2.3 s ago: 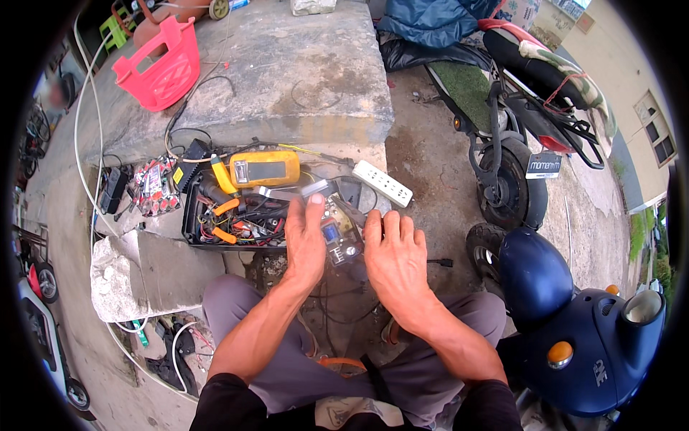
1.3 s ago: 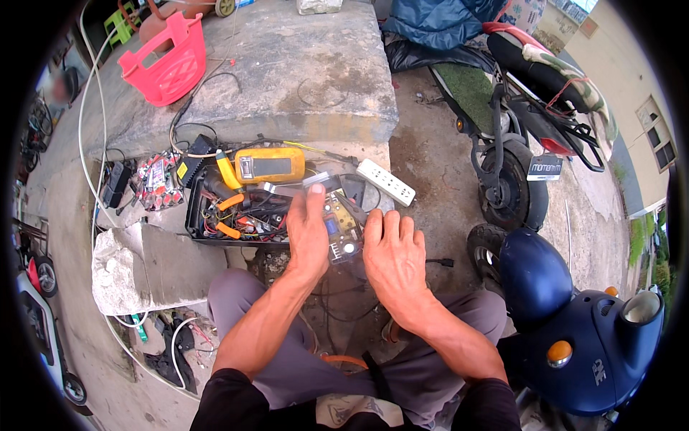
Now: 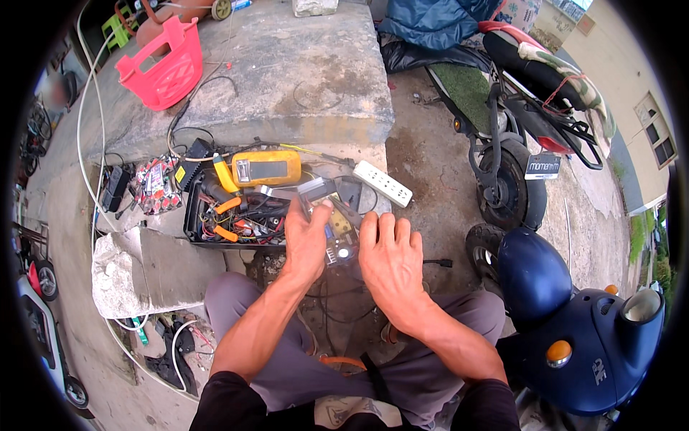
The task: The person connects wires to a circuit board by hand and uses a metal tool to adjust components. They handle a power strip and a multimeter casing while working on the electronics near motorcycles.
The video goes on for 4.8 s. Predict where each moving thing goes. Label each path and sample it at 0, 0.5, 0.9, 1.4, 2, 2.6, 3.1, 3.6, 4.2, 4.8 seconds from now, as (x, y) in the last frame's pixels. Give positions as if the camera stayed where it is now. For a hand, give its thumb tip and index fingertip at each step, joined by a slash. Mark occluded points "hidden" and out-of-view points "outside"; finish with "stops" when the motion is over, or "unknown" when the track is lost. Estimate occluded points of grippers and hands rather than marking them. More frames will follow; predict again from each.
circuit board with metal heatsink: (333, 224) (333, 225) (333, 225) (335, 225) (336, 226) (342, 230) (342, 231) (343, 234) stops
red and black long-nose pliers: (360, 223) (359, 224) (359, 224) (362, 224) (387, 237) (389, 252) (390, 253) (392, 253) (394, 254) (398, 254)
left hand: (327, 203)/(325, 191) (326, 200)/(326, 193) (327, 199)/(329, 197) (329, 199)/(331, 195) (340, 214)/(336, 196) (347, 219)/(345, 199) (345, 223)/(342, 201) (349, 226)/(344, 203) (351, 227)/(348, 205) (360, 233)/(351, 207)
right hand: (374, 242)/(377, 218) (375, 244)/(377, 219) (377, 245)/(379, 220) (379, 244)/(381, 218) (387, 253)/(390, 240) (386, 263)/(386, 269) (385, 263)/(387, 271) (386, 261)/(392, 274) (388, 262)/(394, 277) (392, 262)/(403, 275)

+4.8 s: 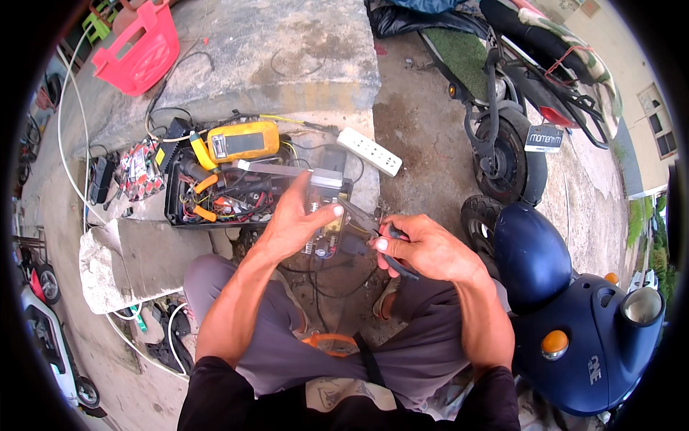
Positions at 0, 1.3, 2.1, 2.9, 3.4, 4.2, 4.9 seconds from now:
circuit board with metal heatsink: (325, 213) (325, 216) (325, 217) (324, 216) (322, 207) (310, 202) (317, 198)
red and black long-nose pliers: (381, 232) (378, 233) (377, 233) (375, 234) (386, 209) (389, 195) (401, 195)
left hand: (340, 207)/(331, 179) (341, 208)/(332, 184) (342, 206)/(331, 181) (341, 206)/(330, 182) (338, 196)/(328, 172) (314, 188)/(328, 178) (324, 185)/(324, 168)
right hand: (373, 240)/(387, 254) (373, 243)/(383, 253) (372, 245)/(381, 252) (370, 245)/(379, 252) (382, 216)/(380, 228) (387, 212)/(376, 201) (396, 216)/(407, 198)

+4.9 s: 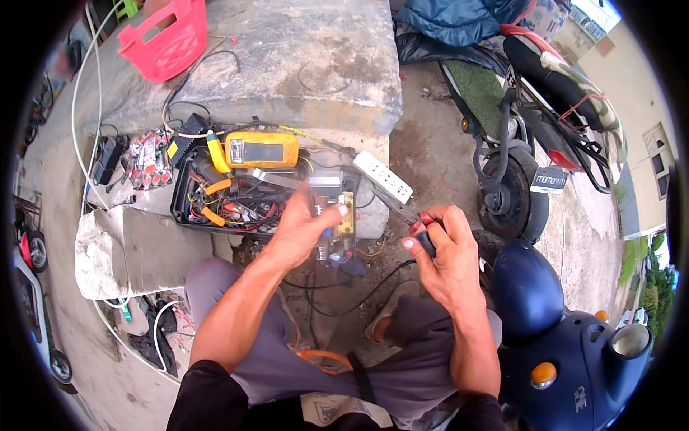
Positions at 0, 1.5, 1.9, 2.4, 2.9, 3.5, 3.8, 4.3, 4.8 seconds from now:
circuit board with metal heatsink: (334, 219) (344, 225) stops
red and black long-nose pliers: (417, 225) (401, 227) (399, 228) (418, 235) (437, 233) (408, 232) (405, 225) stops
right hand: (409, 245)/(422, 229) (405, 244)/(413, 236) (403, 243)/(412, 237) (403, 250)/(419, 238) (460, 236)/(424, 230) (409, 254)/(418, 243) (418, 247)/(422, 239) stops

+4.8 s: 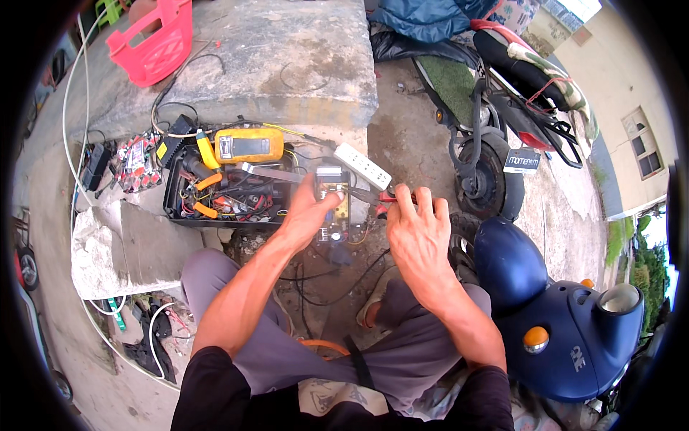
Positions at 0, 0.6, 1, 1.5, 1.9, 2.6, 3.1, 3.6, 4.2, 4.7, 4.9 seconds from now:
right hand: (399, 221)/(402, 211) (397, 211)/(400, 198) (393, 210)/(398, 197) (399, 211)/(398, 198) (400, 212)/(402, 203) (397, 209)/(404, 200) (402, 210)/(404, 199) (403, 212)/(405, 201) (402, 212)/(401, 199) (400, 216)/(404, 209) (402, 217)/(399, 200)

